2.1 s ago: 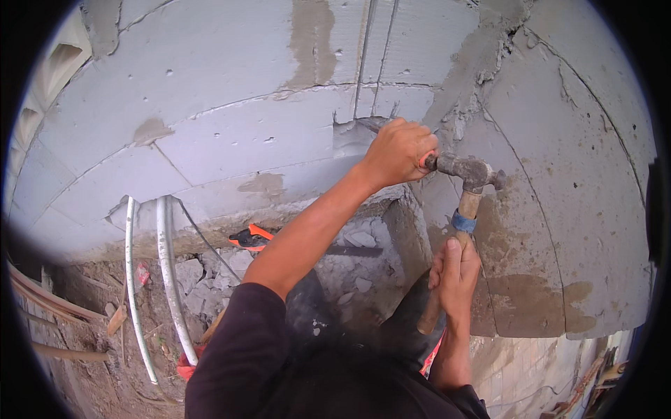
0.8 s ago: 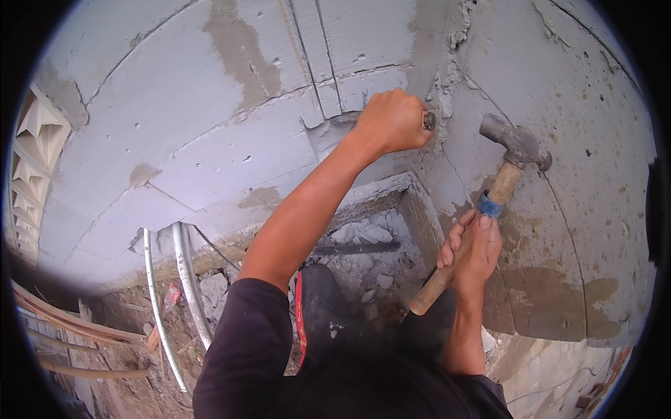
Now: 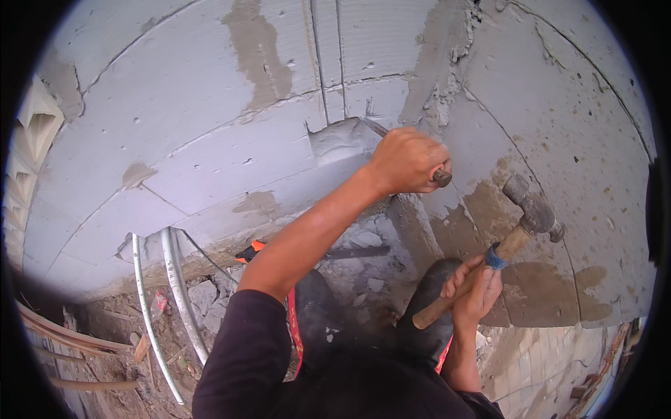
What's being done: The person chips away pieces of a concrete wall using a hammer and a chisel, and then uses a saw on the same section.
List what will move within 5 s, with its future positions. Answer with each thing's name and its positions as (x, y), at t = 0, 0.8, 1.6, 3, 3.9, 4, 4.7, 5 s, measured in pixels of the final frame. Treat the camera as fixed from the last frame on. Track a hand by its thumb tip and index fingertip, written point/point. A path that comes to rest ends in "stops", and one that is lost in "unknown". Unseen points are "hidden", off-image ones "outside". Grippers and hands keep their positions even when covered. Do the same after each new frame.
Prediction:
wooden-handled hammer with blue tape: (499, 252) (497, 277) (428, 239) (493, 261) (385, 306) (382, 294) (369, 281) (356, 284)
steel chisel with orange grip: (409, 153) (403, 152) (393, 144) (399, 114) (383, 302) (379, 297) (358, 271) hidden
left hand: (441, 168)/(431, 164) (438, 155)/(418, 164) (433, 142)/(415, 151) (427, 127)/(413, 133) (390, 300)/(383, 298) (387, 300)/(380, 297) (377, 274)/(357, 272) (317, 259)/(304, 256)
right hand: (492, 265)/(471, 263) (488, 287)/(466, 275) (454, 250)/(444, 258) (486, 245)/(473, 256) (424, 246)/(418, 257) (414, 237)/(408, 244) (390, 270)/(394, 265) (369, 282)/(386, 269)

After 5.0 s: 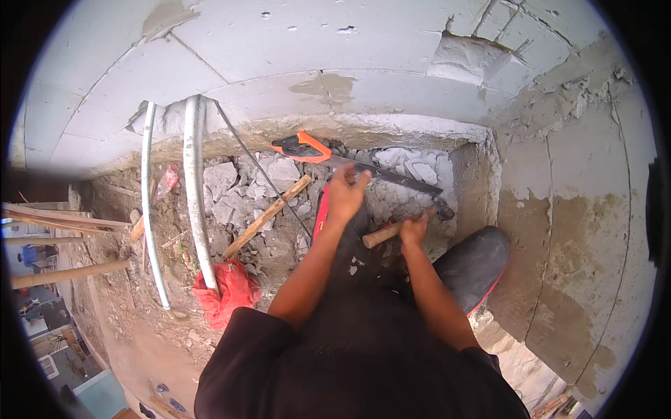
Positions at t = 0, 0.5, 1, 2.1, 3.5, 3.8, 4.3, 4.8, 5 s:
wooden-handled hammer with blue tape: (409, 224) (422, 260) stops
hand saw with orange handle: (354, 167) (362, 167) (344, 184) (369, 109) (375, 105) (381, 98) (363, 93) (361, 89) (325, 98)
left hand: (365, 173)/(348, 164) (271, 135)/(297, 140) (226, 190)/(247, 190) (161, 212)/(182, 229) (143, 218)/(167, 236) (133, 214)/(155, 235) (138, 213)/(158, 233) (129, 211)/(149, 231) (117, 227)/(138, 248)
right hand: (405, 215)/(426, 208) (403, 190)/(426, 186) (420, 178)/(411, 185) (480, 58)/(474, 61) (494, 61)/(480, 63) (489, 63)/(477, 64) (470, 51)/(460, 56) (475, 52)/(463, 59) (451, 50)/(440, 58)

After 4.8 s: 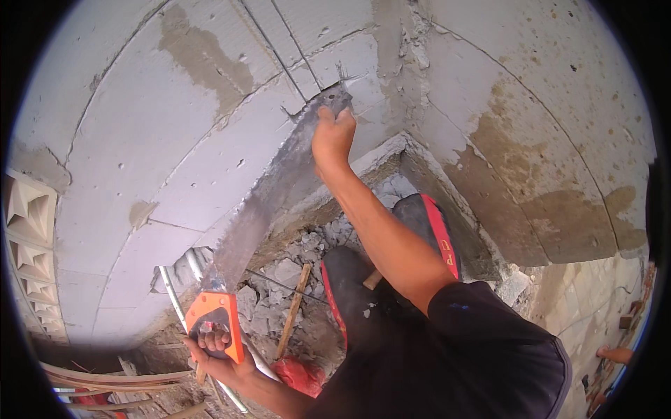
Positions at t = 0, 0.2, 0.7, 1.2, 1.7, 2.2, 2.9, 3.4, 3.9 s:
wooden-handled hammer with blue tape: (375, 278) (375, 278) (375, 278) hidden hidden hidden (391, 252) (408, 257) (421, 258)
hand saw with orange handle: (264, 201) (250, 220) (246, 228) (264, 209) (263, 215) (301, 231) (415, 148) (413, 157) (413, 157)
left hand: (181, 341)/(200, 349) (177, 354)/(197, 363) (180, 366)/(199, 372) (187, 348)/(205, 352) (188, 351)/(209, 355) (189, 353)/(208, 361) (386, 258)/(375, 254) (408, 263)/(408, 256) (393, 256)/(395, 257)
right hand: (324, 106)/(324, 116) (309, 120)/(312, 129) (296, 133)/(299, 140) (313, 112)/(316, 124) (318, 109)/(321, 121) (364, 154)/(362, 159) (440, 101)/(443, 103) (406, 231)/(423, 217) (414, 257)/(413, 256)

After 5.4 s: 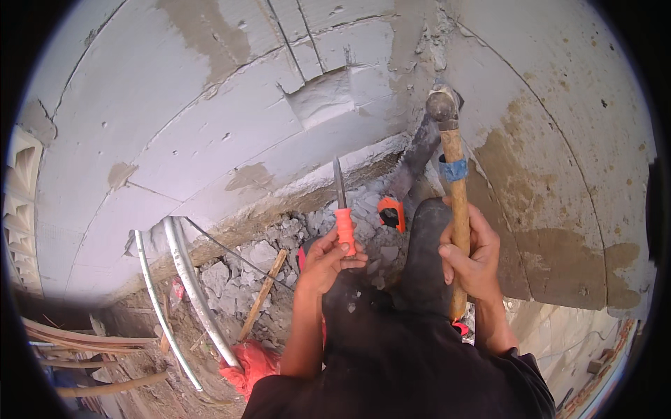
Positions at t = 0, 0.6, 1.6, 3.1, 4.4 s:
wooden-handled hammer with blue tape: (454, 173) (449, 196) (441, 197) (295, 278) (249, 266)
steel chisel with orange grip: (343, 215) (346, 155) (276, 153) (285, 129) (277, 116)
left hand: (346, 237)/(353, 221) (369, 173)/(364, 156) (286, 152)/(275, 143) (296, 132)/(281, 119) (284, 117)/(274, 104)
right hand: (442, 243)/(449, 196) (438, 216)/(442, 197) (429, 224)/(429, 209) (344, 276)/(327, 253) (303, 265)/(293, 239)

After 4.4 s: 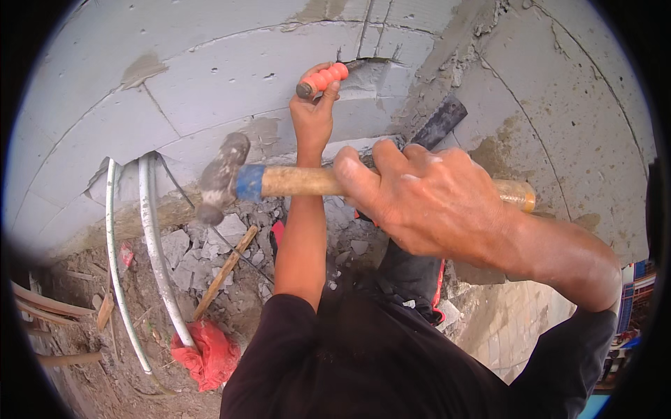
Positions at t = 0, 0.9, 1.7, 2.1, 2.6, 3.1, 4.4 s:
wooden-handled hammer with blue tape: (304, 181) (335, 130) (389, 131) (494, 159) (508, 193) (454, 152) (476, 93)
steel chisel with orange grip: (329, 76) (335, 76) (386, 111) (399, 97) (421, 92) (400, 96) (401, 55)
left hand: (337, 78)/(329, 66) (343, 78)/(335, 64) (386, 124)/(378, 106) (400, 106)/(397, 85) (422, 104)/(420, 81) (398, 105)/(396, 82) (422, 51)/(409, 53)
right hand: (370, 186)/(371, 157) (384, 144)/(385, 126) (411, 183)/(420, 166) (480, 195)/(476, 186) (479, 196)/(466, 191) (447, 176)/(439, 179) (488, 118)/(472, 120)

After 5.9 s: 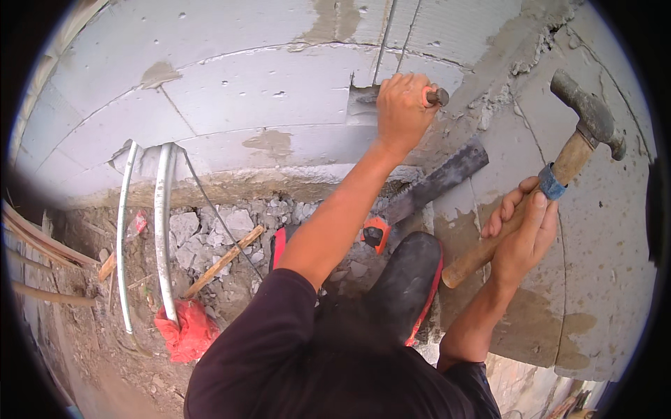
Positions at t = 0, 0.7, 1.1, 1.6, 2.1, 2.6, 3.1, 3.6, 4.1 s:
wooden-handled hammer with blue tape: (551, 183) (552, 174) (474, 146) (515, 179) (506, 234) (426, 276) (409, 251) (429, 275) (389, 244)
steel chisel with orange grip: (409, 96) (409, 91) (399, 93) (404, 111) (378, 144) (371, 147) (357, 159) (363, 160) (367, 155)
left hand: (443, 94)/(428, 96) (434, 84)/(422, 86) (430, 79)/(417, 85) (434, 107)/(419, 113) (406, 154)/(394, 157) (384, 151)/(376, 150) (370, 168)/(364, 166) (376, 167)/(370, 166) (381, 162)/(376, 160)
right hand: (543, 192)/(522, 182) (543, 173)/(520, 170) (485, 145)/(473, 160) (508, 184)/(489, 189) (494, 245)/(479, 237) (394, 253)/(398, 251) (388, 262)/(393, 252) (409, 274)/(407, 283) (375, 252)/(376, 248)

